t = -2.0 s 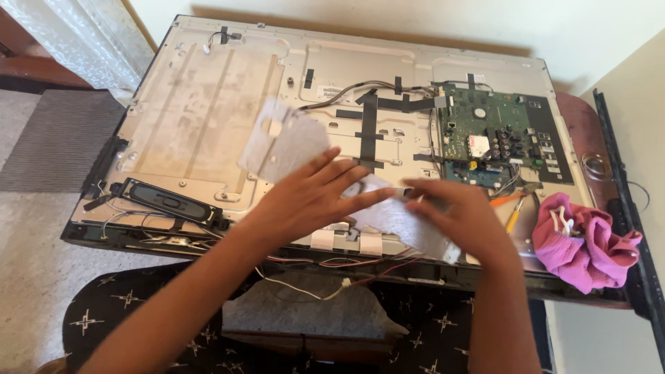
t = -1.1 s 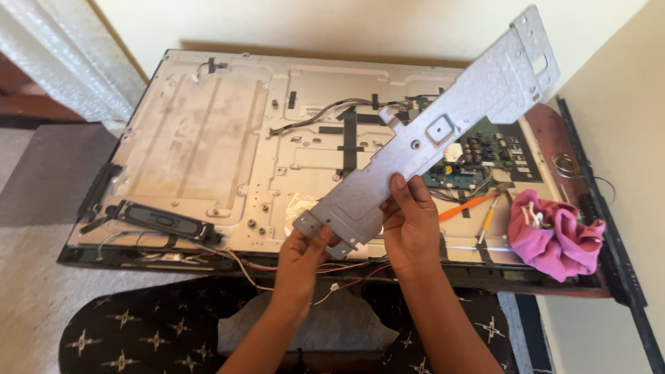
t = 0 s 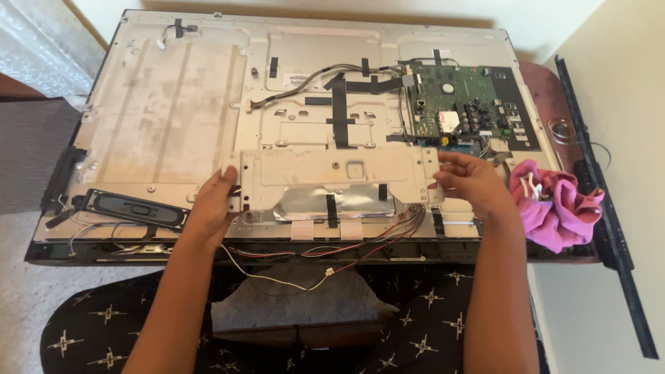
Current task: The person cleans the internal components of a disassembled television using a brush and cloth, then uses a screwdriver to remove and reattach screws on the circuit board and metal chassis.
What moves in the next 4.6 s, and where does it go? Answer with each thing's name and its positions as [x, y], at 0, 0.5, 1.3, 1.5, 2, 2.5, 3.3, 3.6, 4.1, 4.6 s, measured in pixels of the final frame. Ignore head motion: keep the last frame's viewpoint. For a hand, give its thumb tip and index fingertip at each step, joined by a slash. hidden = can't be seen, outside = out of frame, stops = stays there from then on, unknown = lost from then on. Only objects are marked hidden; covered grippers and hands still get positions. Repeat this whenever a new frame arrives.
long metal bracket plate: [335, 171] [325, 187] [326, 196] [326, 193] [325, 195] [327, 191] [325, 193] stops
left hand: [230, 171]/[243, 171] [233, 191]/[229, 188] [233, 193]/[226, 183] [234, 194]/[226, 185] [288, 196]/[278, 168] [328, 214]/[314, 166] [314, 215]/[305, 177] [316, 214]/[306, 177] [317, 213]/[306, 177] [330, 203]/[313, 167]
right hand: [439, 177]/[436, 158] [418, 196]/[419, 178] [421, 205]/[422, 189] [421, 201]/[421, 186] [395, 189]/[399, 165] [349, 214]/[344, 181] [344, 213]/[338, 185] stops

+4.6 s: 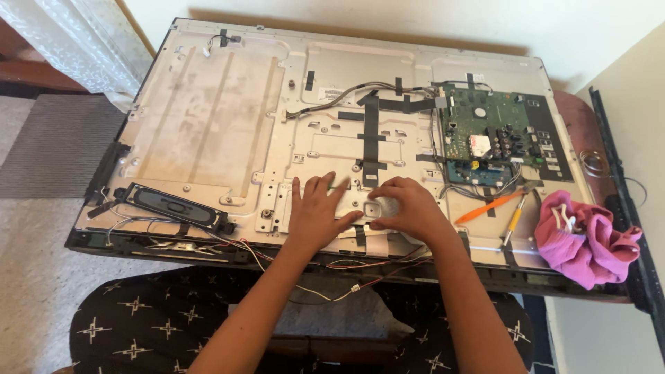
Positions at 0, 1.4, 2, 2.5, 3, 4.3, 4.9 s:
yellow-handled screwdriver: [514, 219] [514, 219] [514, 219] [514, 219] [514, 219] hidden [422, 164]
left hand: [361, 215]/[346, 179] [360, 218]/[346, 185] [358, 216]/[345, 184] [348, 186]/[344, 177] stops
right hand: [374, 228]/[372, 199] [356, 186]/[354, 175] [361, 184]/[352, 178] [356, 184]/[353, 176] [373, 180]/[369, 169] [520, 191]/[530, 178] [399, 175]/[437, 149]

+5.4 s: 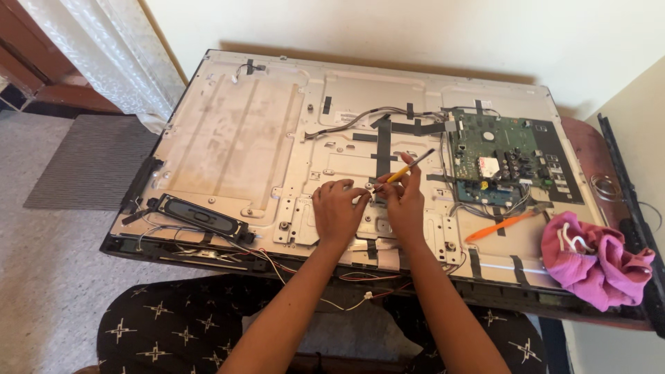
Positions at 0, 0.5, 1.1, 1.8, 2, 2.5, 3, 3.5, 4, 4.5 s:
yellow-handled screwdriver: [400, 172] [388, 173] [389, 170] [386, 171] [385, 171] stops
left hand: [368, 197]/[364, 193] [365, 196]/[362, 192] [365, 198]/[364, 191] [366, 197]/[365, 192] [366, 197]/[364, 192] [365, 197]/[364, 192] [363, 197]/[363, 190] [378, 163]/[379, 139] [389, 163]/[380, 156] [391, 161]/[387, 156]
right hand: [386, 184]/[404, 155] [379, 184]/[390, 153] [379, 182]/[396, 152] [373, 184]/[392, 154] [373, 184]/[389, 156] [372, 185]/[385, 156] [372, 184]/[382, 162] [379, 190]/[376, 166] [371, 187]/[374, 176] [372, 188]/[375, 177]

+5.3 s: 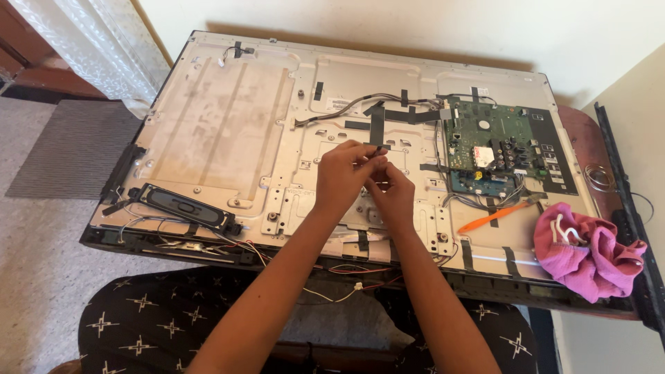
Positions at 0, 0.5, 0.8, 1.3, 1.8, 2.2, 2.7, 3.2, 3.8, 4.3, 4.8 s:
yellow-handled screwdriver: [373, 164] [369, 166] [385, 160] [370, 166] [368, 169] [366, 166] [371, 166] [369, 169] [372, 166] [367, 165] [620, 159]
left hand: [383, 159]/[379, 147] [378, 159]/[369, 153] [388, 159]/[390, 150] [372, 158]/[371, 146] [371, 162]/[375, 150] [371, 158]/[372, 143] [379, 162]/[374, 147] [376, 158]/[370, 151] [376, 159]/[372, 149] [375, 163]/[369, 154] [383, 206]/[372, 174]
right hand: [365, 177]/[369, 168] [366, 178]/[368, 171] [371, 174]/[373, 167] [365, 176]/[369, 170] [362, 180]/[366, 172] [366, 178]/[365, 166] [365, 179]/[368, 170] [366, 176]/[367, 164] [367, 174]/[369, 166] [366, 177]/[363, 170] [576, 188]/[585, 182]

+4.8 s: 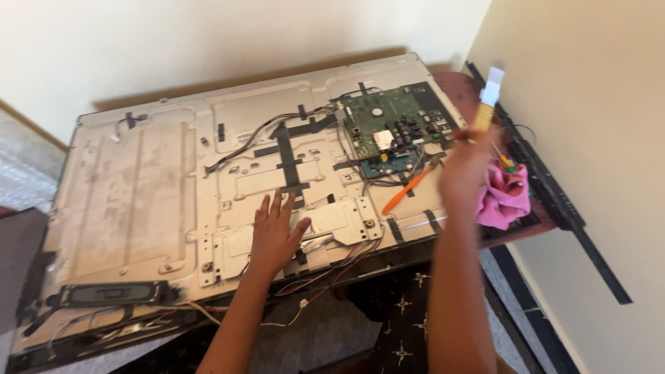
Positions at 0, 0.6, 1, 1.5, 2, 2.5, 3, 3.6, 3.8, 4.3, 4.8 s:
yellow-handled screwdriver: [483, 114] [491, 174] [510, 155] [468, 161] [423, 169] [532, 178] [374, 180] [389, 203] [421, 192] [335, 181] [249, 171]
pink cloth: [504, 197] [479, 191] [463, 170] [326, 225] [386, 188] [478, 179] [378, 199] [385, 220] [416, 208] [334, 167] [250, 197]
orange-handled brush: [408, 187] [408, 187] [408, 187] [408, 187] [417, 188] [426, 188] [197, 203] [193, 208] [187, 202] stops
left hand: [310, 220]/[292, 193] [316, 231]/[302, 204] [305, 220]/[297, 195] [338, 243]/[310, 196] [370, 191]/[357, 176] [403, 201]/[404, 195] [188, 228]/[183, 222] [200, 228]/[184, 212] [201, 231]/[187, 217] [221, 233]/[210, 217] [251, 236]/[242, 218]
right hand: [462, 148]/[468, 141] [466, 203]/[506, 181] [479, 176]/[482, 161] [329, 223]/[321, 206] [398, 178]/[410, 171] [496, 175]/[505, 177] [386, 202]/[395, 182] [400, 223]/[398, 203] [428, 217]/[430, 194] [336, 185]/[327, 166] [253, 188]/[258, 166]

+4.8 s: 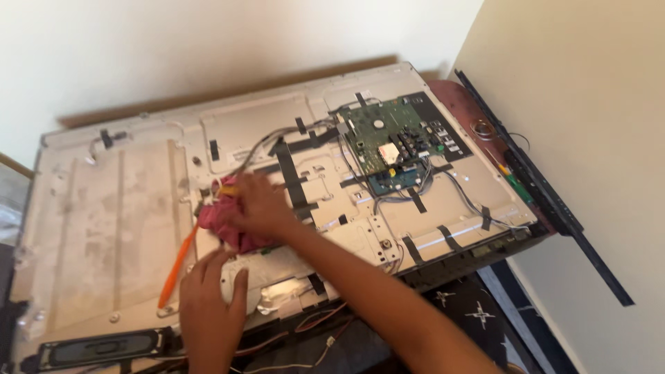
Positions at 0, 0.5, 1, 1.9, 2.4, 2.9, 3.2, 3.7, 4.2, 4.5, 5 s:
yellow-handled screwdriver: [229, 190] [412, 139] [381, 145] [375, 152] [376, 152] [374, 153] [375, 152] [377, 154] [381, 150] [380, 156] [370, 137]
pink cloth: [231, 218] [237, 208] [237, 208] [216, 218] [211, 205] [198, 202] [215, 189] stops
left hand: [246, 271]/[233, 251] [349, 188]/[345, 173] [348, 182]/[343, 167] [208, 250]/[208, 222] [205, 233]/[206, 222] [206, 217]/[180, 213] [228, 191]/[213, 169] [384, 148]/[381, 137] [390, 144]/[388, 134] [387, 143]/[390, 135] [371, 128]/[370, 117]
right hand: [235, 209]/[238, 183] [402, 141]/[400, 139] [377, 152]/[370, 147] [373, 159]/[366, 156] [374, 160]/[367, 157] [370, 162]/[370, 158] [365, 164]/[377, 161] [370, 171]/[372, 164] [370, 167]/[376, 164] [374, 170]/[374, 166] [368, 146]/[365, 142]

